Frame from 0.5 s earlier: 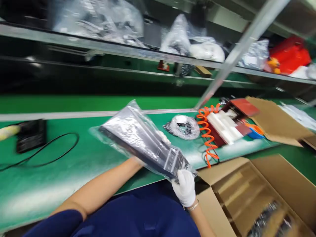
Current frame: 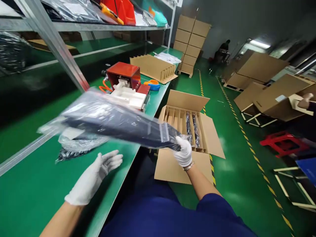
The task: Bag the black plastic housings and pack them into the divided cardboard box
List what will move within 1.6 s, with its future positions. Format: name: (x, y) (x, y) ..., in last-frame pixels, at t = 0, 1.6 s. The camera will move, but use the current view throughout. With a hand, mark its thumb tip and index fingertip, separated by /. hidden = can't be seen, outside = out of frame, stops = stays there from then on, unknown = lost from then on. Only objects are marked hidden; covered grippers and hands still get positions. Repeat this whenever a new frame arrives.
bagged black plastic housing: (121, 125) (185, 128)
left hand: (105, 151)/(117, 152) (113, 157)/(116, 157)
right hand: (172, 145)/(174, 137) (189, 135)/(187, 134)

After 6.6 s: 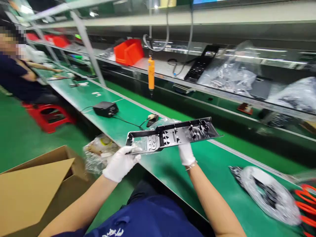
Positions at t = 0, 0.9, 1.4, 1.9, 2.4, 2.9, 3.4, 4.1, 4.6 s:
black plastic housing: (170, 136) (211, 159) (217, 168) (274, 202) (251, 206) (212, 181) (229, 188) stops
clear plastic bag: (165, 125) (216, 148) (208, 144) (201, 140) (205, 165) (211, 157) stops
left hand: (132, 146)/(134, 147) (203, 173)/(200, 170) unknown
right hand: (173, 133)/(172, 127) (206, 167)/(208, 163) (215, 183)/(220, 172) (264, 223)/(275, 215) outside/(265, 221) (247, 226)/(240, 217) outside outside outside

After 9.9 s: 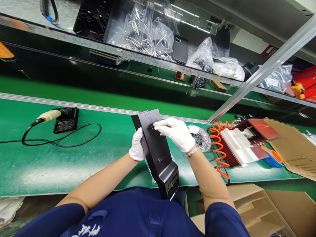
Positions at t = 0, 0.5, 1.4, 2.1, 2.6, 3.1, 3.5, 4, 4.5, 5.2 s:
black plastic housing: (158, 153) (157, 154) (158, 153) (153, 142) (267, 193) (267, 190) (265, 179) (268, 170) (275, 154) (275, 154)
small black oval insert: (154, 126) (151, 126) (148, 126) (140, 113) (256, 156) (251, 157) hidden hidden hidden hidden
left hand: (141, 126)/(153, 122) (141, 125)/(150, 123) (138, 125)/(148, 123) (129, 114)/(150, 112) (177, 150)/(175, 147) (173, 150)/(172, 149) (171, 150)/(170, 148) (171, 151)/(169, 149) (169, 151)/(169, 150) (171, 153)/(171, 151)
right hand: (154, 128)/(155, 127) (149, 124)/(153, 124) (148, 120)/(148, 116) (180, 167)/(176, 160) outside/(293, 228) (299, 226)/(292, 220) (287, 201)/(280, 195) unknown

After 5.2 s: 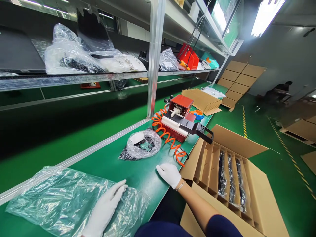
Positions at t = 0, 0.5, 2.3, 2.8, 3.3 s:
black plastic housing: (191, 126) (191, 126) hidden (175, 176) hidden
left hand: (124, 188)/(126, 181) (124, 188)/(127, 182) (125, 188)/(127, 182) (137, 213)/(137, 188) (26, 231)/(29, 225)

